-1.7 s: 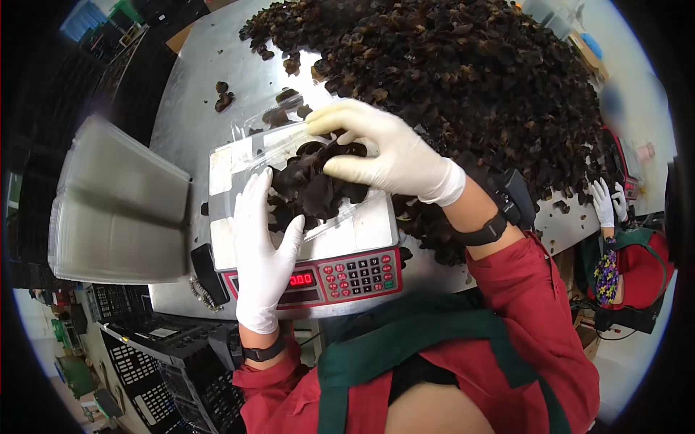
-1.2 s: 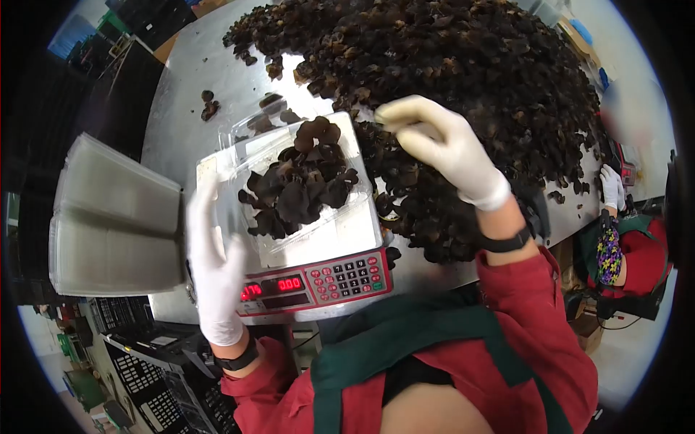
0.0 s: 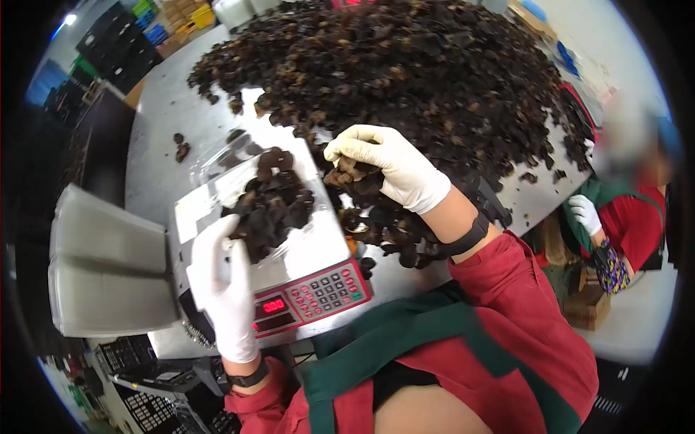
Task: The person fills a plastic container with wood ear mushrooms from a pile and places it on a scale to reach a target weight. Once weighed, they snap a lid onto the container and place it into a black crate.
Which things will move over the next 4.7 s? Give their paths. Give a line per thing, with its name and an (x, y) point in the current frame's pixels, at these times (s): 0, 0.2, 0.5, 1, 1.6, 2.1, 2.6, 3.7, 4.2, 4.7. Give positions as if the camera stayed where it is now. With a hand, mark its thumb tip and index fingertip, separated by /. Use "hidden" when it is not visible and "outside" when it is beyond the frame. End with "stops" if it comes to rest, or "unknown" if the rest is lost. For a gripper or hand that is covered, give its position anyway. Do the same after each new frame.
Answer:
handful of wood ear mushrooms: (354, 176) (274, 195) (234, 203) hidden hidden hidden hidden hidden hidden hidden
small clump of wood ear mushrooms: hidden hidden hidden hidden hidden (442, 214) (480, 197) (434, 257) (403, 286) (405, 294)
left hand: (237, 244)/(232, 223) (246, 225)/(244, 212) (227, 223)/(222, 212) (217, 225)/(215, 210) (209, 223)/(215, 203) (246, 317)/(238, 295) (288, 189)/(289, 180) (424, 256)/(427, 250) (406, 291)/(405, 281) (404, 293)/(408, 284)
right hand: (338, 140)/(330, 150) (255, 182)/(254, 186) (204, 204)/(207, 204) (324, 170)/(321, 162) (443, 217)/(446, 188) (436, 209)/(437, 208) (478, 171)/(467, 169) (441, 232)/(426, 225) (408, 210)/(414, 201) (483, 249)/(487, 243)

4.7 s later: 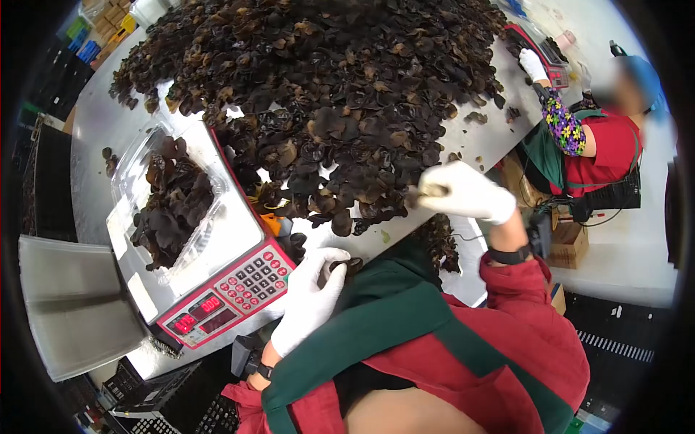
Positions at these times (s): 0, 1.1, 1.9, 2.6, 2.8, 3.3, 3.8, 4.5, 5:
clear plastic clamshell container: (168, 201) (168, 201) (168, 201) (168, 201) (168, 201) (160, 195) (152, 207) (157, 208) (160, 217)
small clump of wood ear mushrooms: (341, 269) (307, 273) (206, 314) hidden hidden hidden hidden hidden hidden
left hand: (340, 268)/(342, 258) (296, 255)/(310, 245) (218, 308)/(205, 295) (198, 276)/(181, 243) (49, 276)/(41, 262) (105, 199)/(88, 184) (130, 284)/(121, 252) (148, 287)/(143, 264) (156, 282)/(125, 266)
right hand: (426, 204)/(430, 196) (372, 181)/(374, 180) (147, 212)/(145, 198) (405, 192)/(416, 216) (455, 207)/(461, 217) (362, 189)/(348, 181) (203, 221)/(200, 207) (214, 233)/(187, 205) (206, 186)/(196, 165)

